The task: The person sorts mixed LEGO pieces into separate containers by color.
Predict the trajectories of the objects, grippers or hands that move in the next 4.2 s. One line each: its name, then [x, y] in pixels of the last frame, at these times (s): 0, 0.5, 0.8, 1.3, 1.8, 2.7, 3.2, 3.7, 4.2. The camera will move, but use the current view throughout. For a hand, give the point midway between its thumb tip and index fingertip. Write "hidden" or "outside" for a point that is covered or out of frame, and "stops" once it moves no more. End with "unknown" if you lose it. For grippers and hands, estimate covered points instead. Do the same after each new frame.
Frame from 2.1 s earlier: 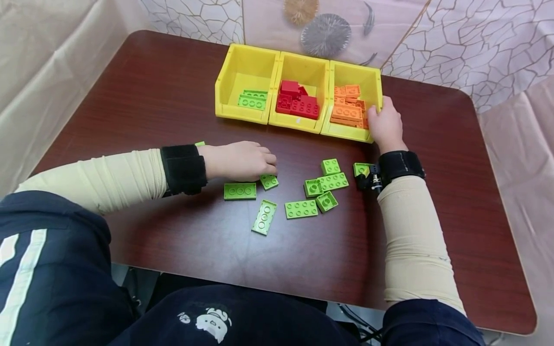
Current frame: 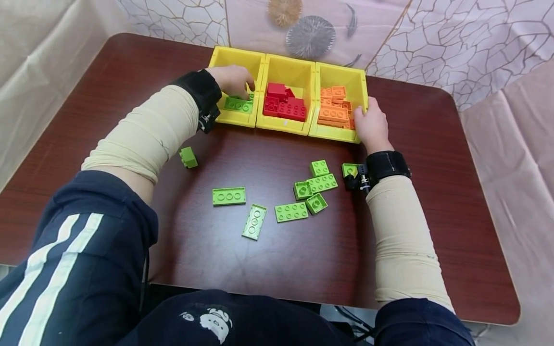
green 2x4 LEGO plate: [229, 196] [229, 196] [229, 196] [229, 196] [231, 187] [241, 87] [246, 94] [241, 95] [241, 95]
left hand: [256, 95] [254, 92] [248, 127] [242, 186] [240, 185] [248, 89] [253, 89] [252, 88] [248, 134]

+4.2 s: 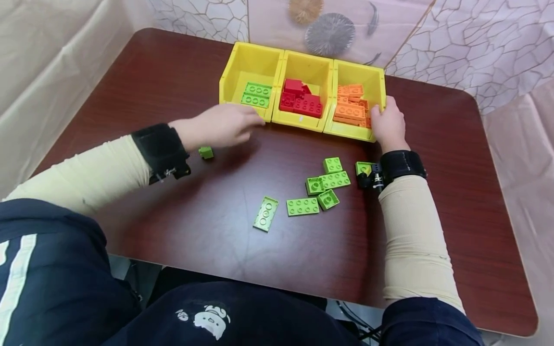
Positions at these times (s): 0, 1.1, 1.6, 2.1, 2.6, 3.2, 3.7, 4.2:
green 2x4 LEGO plate: [266, 213] [258, 206] [264, 152] [264, 72] [268, 79] hidden hidden hidden
left hand: [264, 129] [268, 205] [265, 152] [267, 76] [271, 81] [272, 75] [266, 101] [293, 167]

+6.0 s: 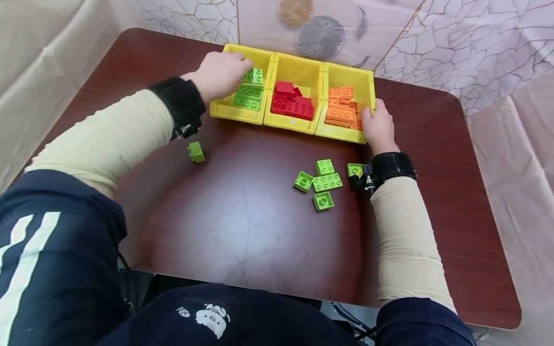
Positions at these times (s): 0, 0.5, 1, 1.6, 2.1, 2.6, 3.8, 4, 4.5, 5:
green 2x4 LEGO plate: [327, 183] [327, 183] [327, 183] [327, 183] [327, 183] [336, 181] [253, 74] [255, 74] [256, 84] [254, 83]
left hand: [249, 75] [254, 74] [255, 78] [286, 126] [331, 176] [336, 180] [252, 77] [255, 75] [258, 80] [285, 115]

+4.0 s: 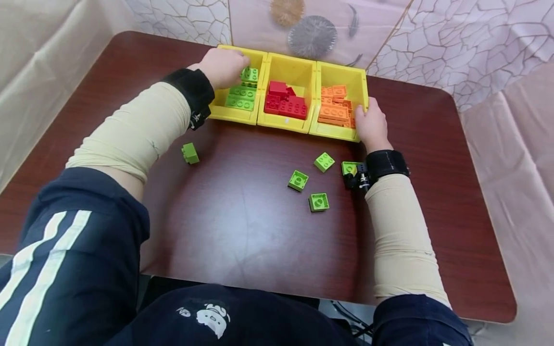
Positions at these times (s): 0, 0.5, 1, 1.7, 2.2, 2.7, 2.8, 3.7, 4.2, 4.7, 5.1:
green 2x2 LEGO brick: [324, 161] [324, 161] [324, 161] [324, 160] [263, 99] [247, 74] [250, 76] stops
green 2x2 LEGO brick: [298, 181] [298, 181] [298, 181] [298, 181] [298, 181] [298, 181] [298, 181] [298, 181] [298, 181] [295, 175] [253, 117]
left hand: [248, 76] [251, 80] [278, 115] [326, 160] [270, 101] [253, 75] [255, 75] [263, 99] [300, 169] [300, 171] [262, 117]

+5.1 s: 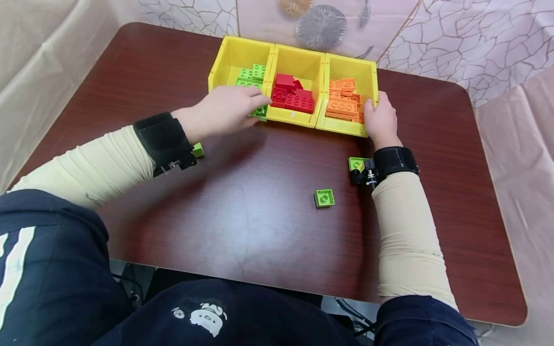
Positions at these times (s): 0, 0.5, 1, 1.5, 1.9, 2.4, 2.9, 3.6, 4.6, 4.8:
green 2x2 LEGO brick: [259, 111] [244, 66] stops
green 2x2 LEGO brick: [197, 149] [197, 149] [197, 149] [197, 149] [191, 143] [227, 112] [246, 79] [254, 82] stops
left hand: [268, 111] [250, 68] [248, 70] [220, 114] [209, 146] [243, 113] [258, 82] [270, 91] [363, 164] [358, 159]

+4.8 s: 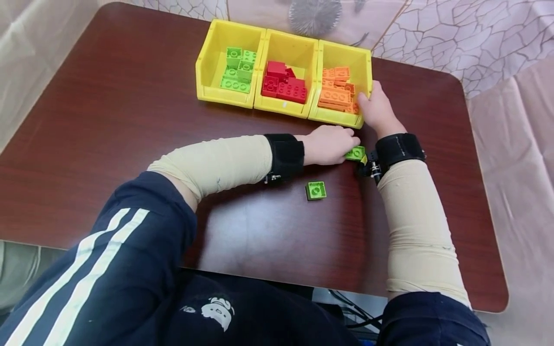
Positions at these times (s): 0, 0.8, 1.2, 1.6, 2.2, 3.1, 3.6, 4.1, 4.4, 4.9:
green 2x4 LEGO plate: [353, 153] [247, 103] [232, 85] stops
green 2x2 LEGO brick: [316, 190] [316, 190] [316, 190] [316, 190] [316, 190] [317, 196] [289, 154] [230, 70] [231, 63] hidden
left hand: [352, 152] [252, 106] [233, 86] [237, 85] [276, 133] [327, 194] [296, 155] [243, 77] [240, 65] unknown

